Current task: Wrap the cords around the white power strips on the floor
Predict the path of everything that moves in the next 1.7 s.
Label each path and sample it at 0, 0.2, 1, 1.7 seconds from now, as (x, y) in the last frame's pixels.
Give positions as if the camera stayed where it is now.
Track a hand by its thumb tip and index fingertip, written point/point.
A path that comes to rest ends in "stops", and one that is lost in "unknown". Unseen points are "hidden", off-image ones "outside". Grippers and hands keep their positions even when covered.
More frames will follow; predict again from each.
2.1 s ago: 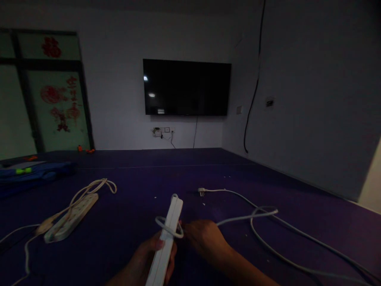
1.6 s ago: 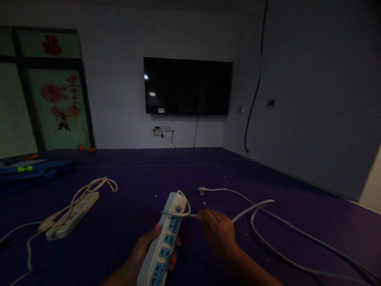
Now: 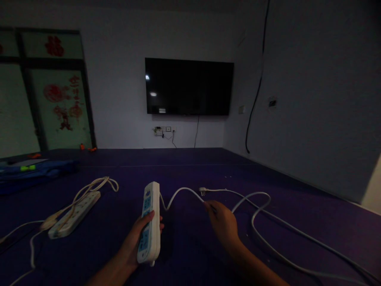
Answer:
white power strip with blue sockets and cord: (151, 224) (150, 224) (164, 238) (151, 227)
right hand: (206, 204)/(203, 206) (206, 207)/(203, 211) (228, 192)/(224, 195) (215, 210)/(206, 204)

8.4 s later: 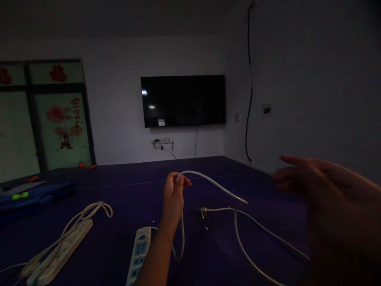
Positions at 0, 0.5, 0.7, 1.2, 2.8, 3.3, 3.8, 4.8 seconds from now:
white power strip with blue sockets and cord: (139, 258) (137, 262) (136, 266) (138, 268) (142, 264) (139, 268) (134, 270) (131, 276)
left hand: (183, 175)/(183, 179) (126, 168)/(128, 171) (123, 167)/(125, 170) (165, 178)/(165, 185) unknown
right hand: (260, 169)/(258, 157) (174, 233)/(169, 205) (161, 229)/(158, 220) (187, 168)/(187, 171) (199, 215)/(200, 208) (186, 207)/(188, 208) unknown

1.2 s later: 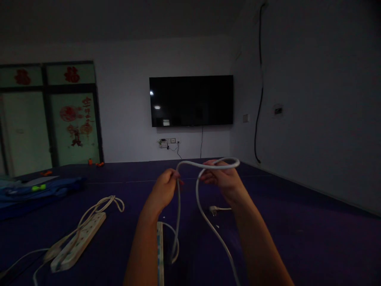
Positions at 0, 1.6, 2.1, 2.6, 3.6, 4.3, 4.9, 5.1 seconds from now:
white power strip with blue sockets and cord: (160, 256) (154, 258) (154, 260) (154, 259) (155, 263) (158, 258) (126, 278) (127, 265)
right hand: (204, 163)/(203, 167) (210, 213)/(210, 206) (196, 204)/(198, 206) unknown

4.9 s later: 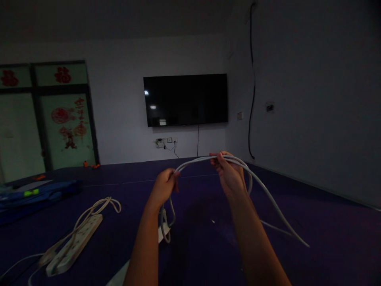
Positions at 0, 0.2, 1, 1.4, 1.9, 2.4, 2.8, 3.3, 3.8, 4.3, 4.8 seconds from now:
white power strip with blue sockets and cord: (123, 275) (123, 263) (118, 261) (120, 259) (120, 262) (121, 264) (119, 264) (119, 265) (122, 263) stops
left hand: (181, 172)/(180, 179) (174, 167)/(174, 173) (173, 175)/(169, 185) (166, 162)/(167, 164) (162, 158)/(163, 165) (160, 157)/(162, 166) (164, 158)/(164, 165) (185, 175)/(181, 187) (185, 170)/(181, 183) (188, 186)/(175, 162) (181, 191)/(188, 173)
right hand: (218, 153)/(219, 155) (215, 152)/(213, 153) (216, 150)/(214, 150) (213, 151)/(209, 147) (207, 154)/(203, 153) (200, 159)/(183, 170) (177, 176)/(186, 153) (192, 167)/(193, 164) (196, 165)/(198, 160) (194, 162)/(198, 154) (199, 159)/(201, 151)

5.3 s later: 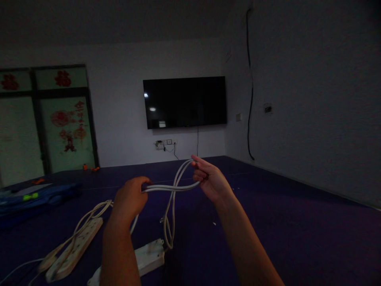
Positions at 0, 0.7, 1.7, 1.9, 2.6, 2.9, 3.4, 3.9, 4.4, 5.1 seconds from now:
white power strip with blue sockets and cord: (142, 261) (121, 267) (125, 266) (124, 266) (121, 268) (117, 269) (118, 267) (117, 268) (147, 259) (122, 268)
left hand: (142, 193)/(151, 186) (162, 173)/(147, 175) (173, 170)/(182, 178) (166, 168)/(177, 174) (168, 176)/(165, 165) (159, 180)/(158, 171) (162, 177)/(162, 170) (169, 183)/(169, 179) (166, 198)/(167, 189) (188, 201)/(188, 179)
right hand: (197, 164)/(194, 157) (199, 169)/(191, 160) (188, 179)/(179, 169) (184, 175)/(177, 168) (179, 174)/(174, 171) (178, 181)/(174, 179) (177, 175)/(171, 189) (183, 169)/(177, 178) (198, 161)/(191, 169) (193, 161)/(187, 171)

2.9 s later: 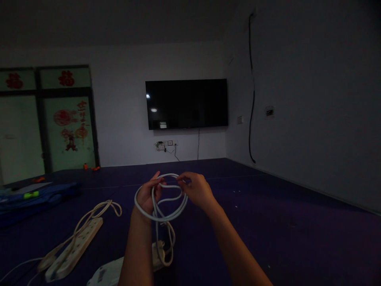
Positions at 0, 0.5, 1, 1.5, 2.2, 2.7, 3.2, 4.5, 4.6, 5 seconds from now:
white power strip with blue sockets and cord: (117, 270) (118, 268) (118, 269) (148, 261) (123, 269) (130, 269) (133, 266) (127, 269) (124, 269) (120, 267)
left hand: (160, 181)/(159, 172) (163, 178)/(163, 171) (170, 184)/(170, 180) (168, 200)/(168, 190) (189, 203)/(189, 181) (196, 201)/(186, 162) (202, 191)/(192, 162) (191, 193)/(189, 196) (182, 184)/(182, 187) (158, 173)/(158, 172)
right hand: (179, 183)/(175, 180) (179, 177)/(173, 191) (185, 170)/(179, 180) (200, 163)/(193, 171) (196, 163)/(188, 173) (201, 159)/(193, 170) (205, 160)/(201, 171) (218, 154)/(208, 161) (214, 155)/(206, 162) (189, 171)/(187, 168)

